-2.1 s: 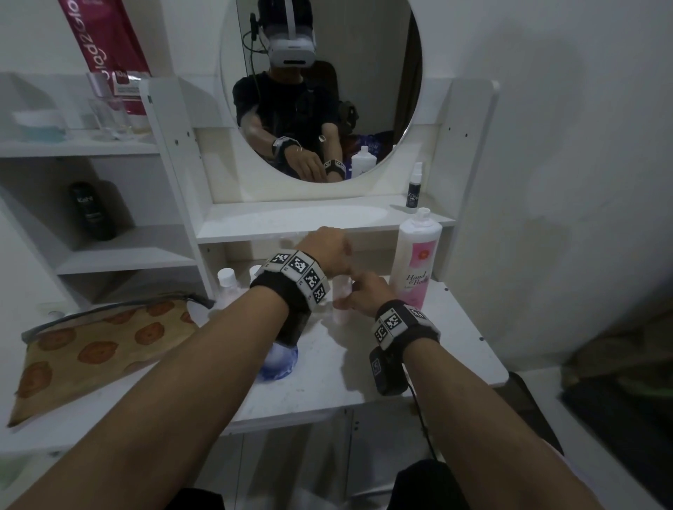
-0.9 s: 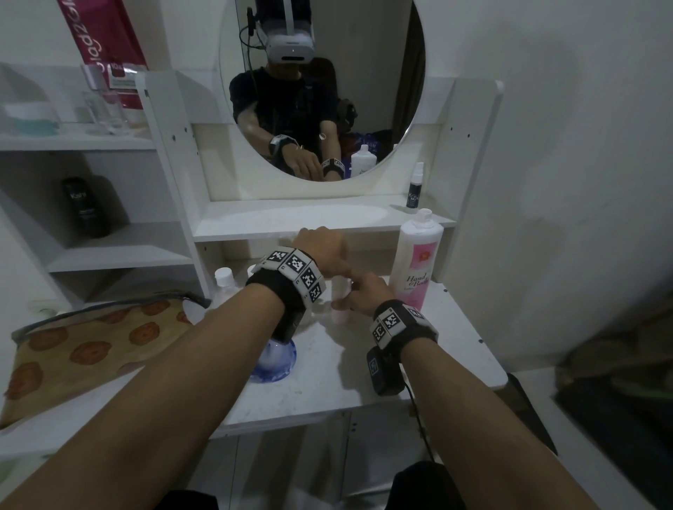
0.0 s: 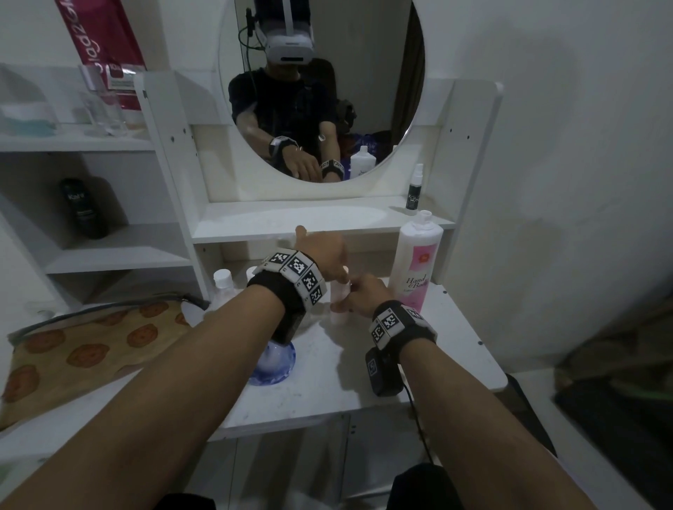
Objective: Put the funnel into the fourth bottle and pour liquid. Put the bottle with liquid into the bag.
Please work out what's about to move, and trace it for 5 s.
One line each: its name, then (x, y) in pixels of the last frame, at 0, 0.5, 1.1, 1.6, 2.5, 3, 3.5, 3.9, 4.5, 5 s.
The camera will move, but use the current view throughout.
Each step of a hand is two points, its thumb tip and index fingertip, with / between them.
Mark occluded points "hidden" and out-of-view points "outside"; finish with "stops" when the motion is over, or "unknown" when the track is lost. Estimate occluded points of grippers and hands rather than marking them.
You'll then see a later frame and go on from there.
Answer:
large white and pink lotion bottle: (416, 264) (416, 264) (414, 270) (414, 269) (415, 271) (418, 270) (418, 268) (408, 275) (406, 279) (408, 252)
white lotion bottle cap: hidden hidden (397, 337) (405, 329) (424, 206) (429, 208) (429, 211) (420, 217) (421, 214) (423, 176)
blue plastic funnel: (271, 365) (271, 365) (271, 365) (271, 365) (271, 365) (271, 365) (271, 365) (271, 365) (258, 408) (252, 410)
left hand: (347, 276)/(344, 268) (345, 278)/(345, 265) (413, 265)/(384, 230) (430, 257)/(412, 242) (417, 261)/(413, 250) (431, 260)/(420, 248) (406, 284)/(392, 266) (260, 341)/(253, 333) (253, 356)/(250, 343) (241, 355)/(244, 352)
right hand: (330, 309)/(334, 291) (332, 309)/(337, 295) (415, 326)/(411, 306) (399, 342)/(394, 328) (420, 212)/(417, 196) (426, 217)/(433, 206) (421, 268)/(435, 228) (400, 302)/(401, 277) (401, 309)/(399, 279) (404, 283)/(399, 256)

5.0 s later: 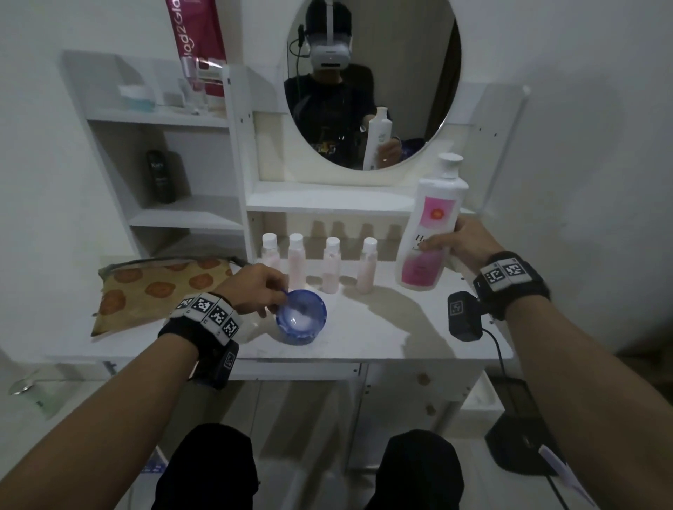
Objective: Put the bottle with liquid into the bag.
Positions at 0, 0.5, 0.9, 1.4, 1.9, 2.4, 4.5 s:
large white and pink lotion bottle: (431, 226) (424, 136) (409, 136) (401, 144) stops
white lotion bottle cap: (450, 160) (445, 64) (424, 76) (413, 86) stops
blue plastic funnel: (301, 315) (310, 186) (310, 182) (303, 193) (303, 193) (303, 188) hidden
left hand: (282, 300)/(284, 299) (285, 184)/(287, 189) (290, 182)/(292, 184) (294, 187)/(301, 185) (289, 182)/(305, 175) (284, 168)/(284, 152) unknown
right hand: (425, 252)/(423, 231) (410, 160)/(416, 142) (397, 154)/(404, 136) (392, 160)/(396, 143) (394, 165)/(405, 141) (405, 152)/(441, 123) unknown

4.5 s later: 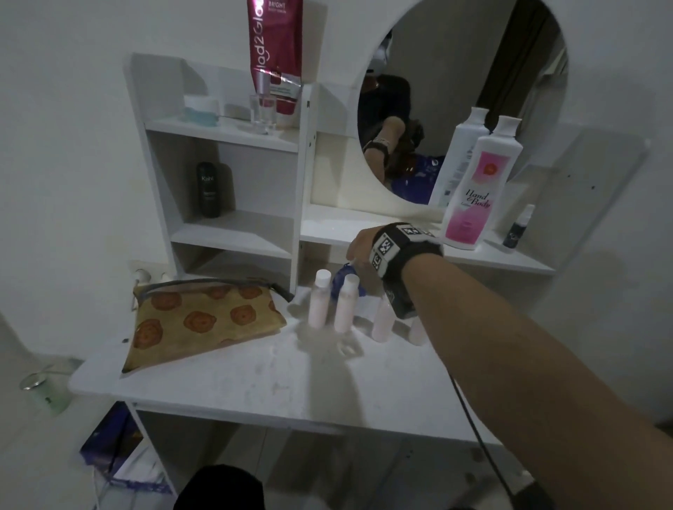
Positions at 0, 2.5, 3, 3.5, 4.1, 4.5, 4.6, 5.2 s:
small pink bottle with white cap: (320, 299) (320, 299) (320, 299) (320, 299) (298, 301) (301, 283) (282, 262) (179, 277)
tan zip pouch with orange print: (202, 321) (202, 321) (202, 321) (202, 321) (201, 315) (196, 309) (187, 309) (171, 312)

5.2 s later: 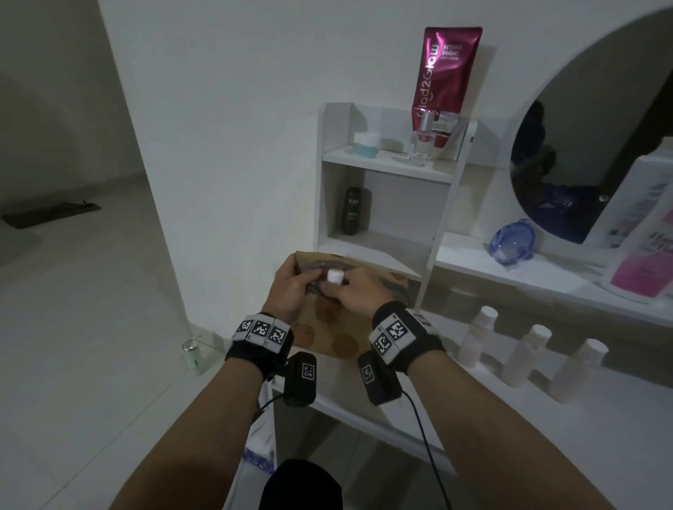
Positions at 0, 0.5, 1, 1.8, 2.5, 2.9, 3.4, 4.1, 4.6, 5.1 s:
small pink bottle with white cap: (476, 336) (476, 336) (476, 336) (465, 334) (379, 283) (376, 293) (379, 298) (379, 298) (379, 298) hidden
small pink bottle with white cap: (526, 355) (526, 355) (526, 355) (526, 355) (526, 355) (526, 355) (520, 353) (511, 349) (428, 285) (451, 302)
tan zip pouch with orange print: (342, 312) (349, 309) (377, 320) (384, 315) (372, 313) (373, 314) (391, 315) (389, 317) (378, 318) (375, 340)
left hand: (318, 272)/(317, 264) (314, 271)/(317, 254) (362, 300)/(360, 283) (357, 271)/(358, 273) (354, 268)/(355, 273) (356, 263)/(359, 271) (362, 265)/(363, 273) (358, 292)/(359, 271) (354, 287)/(357, 273) (346, 285)/(352, 279)
right hand: (318, 282)/(324, 288) (373, 313)/(372, 312) (398, 316)/(388, 315) (449, 334)/(464, 329) (373, 283)/(380, 269) (371, 297)/(383, 297) (515, 329)/(541, 305) (487, 344)/(501, 347) (404, 281)/(416, 274) (416, 305)/(418, 313)

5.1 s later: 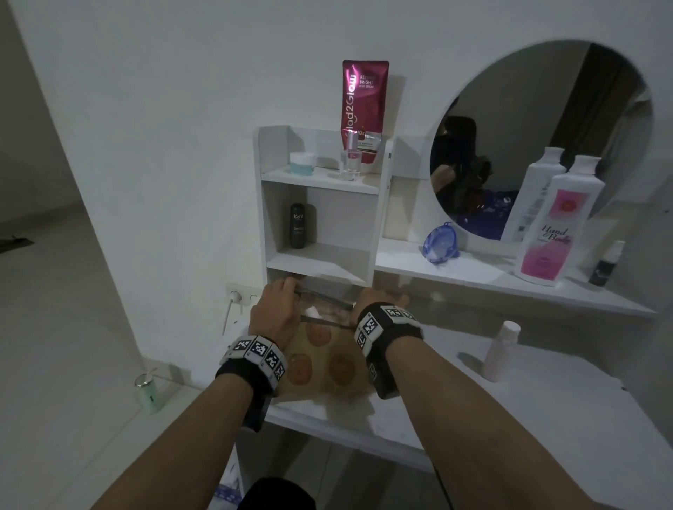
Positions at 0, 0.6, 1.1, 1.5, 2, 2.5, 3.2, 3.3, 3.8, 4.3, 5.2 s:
small pink bottle with white cap: (501, 351) (501, 351) (501, 351) (501, 351) (499, 349) (472, 284) (360, 302) (359, 302) hidden hidden hidden
small pink bottle with white cap: (375, 299) (408, 321) stops
tan zip pouch with orange print: (324, 345) (345, 319) (361, 317) (365, 318) (365, 322) (368, 321) (358, 318) (357, 318) (371, 320) stops
left hand: (291, 295)/(297, 290) (305, 274)/(315, 268) (326, 276)/(334, 268) (323, 289)/(322, 277) (315, 291)/(314, 277) (323, 288)/(320, 275) (328, 284)/(326, 272) (329, 284)/(328, 274) (326, 284)/(324, 275) (332, 285)/(326, 274) (442, 330)/(427, 321)
right hand: (359, 308)/(361, 315) (382, 302)/(390, 298) (415, 288)/(415, 292) (413, 298)/(410, 301) (481, 349)/(503, 338) (464, 279)/(474, 275) (342, 294)/(362, 302) (338, 292)/(360, 306) (428, 292)/(425, 287) (420, 303)/(426, 313) (423, 306)/(428, 314)

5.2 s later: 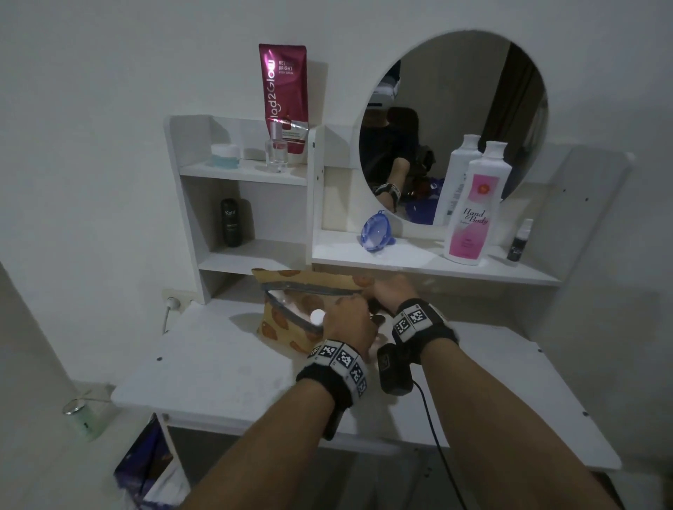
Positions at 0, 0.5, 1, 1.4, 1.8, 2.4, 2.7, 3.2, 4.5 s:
tan zip pouch with orange print: (312, 312) (307, 315) (306, 316) (304, 315) (303, 318) (300, 315) (298, 313) (302, 320) (407, 335)
left hand: (377, 317)/(363, 309) (371, 304)/(368, 295) (367, 314)/(374, 309) (368, 310)/(369, 311) (360, 311)/(363, 317) (358, 305)/(361, 309) (360, 312)/(360, 308) (351, 300)/(344, 308) (369, 310)/(367, 307)
right hand: (359, 294)/(364, 302) (368, 293)/(367, 304) (373, 299)/(369, 305) (373, 295)/(370, 305) (373, 303)/(371, 316) (358, 319)/(364, 322) (366, 320)/(367, 326) (366, 304)/(366, 318) (456, 323)/(461, 325)

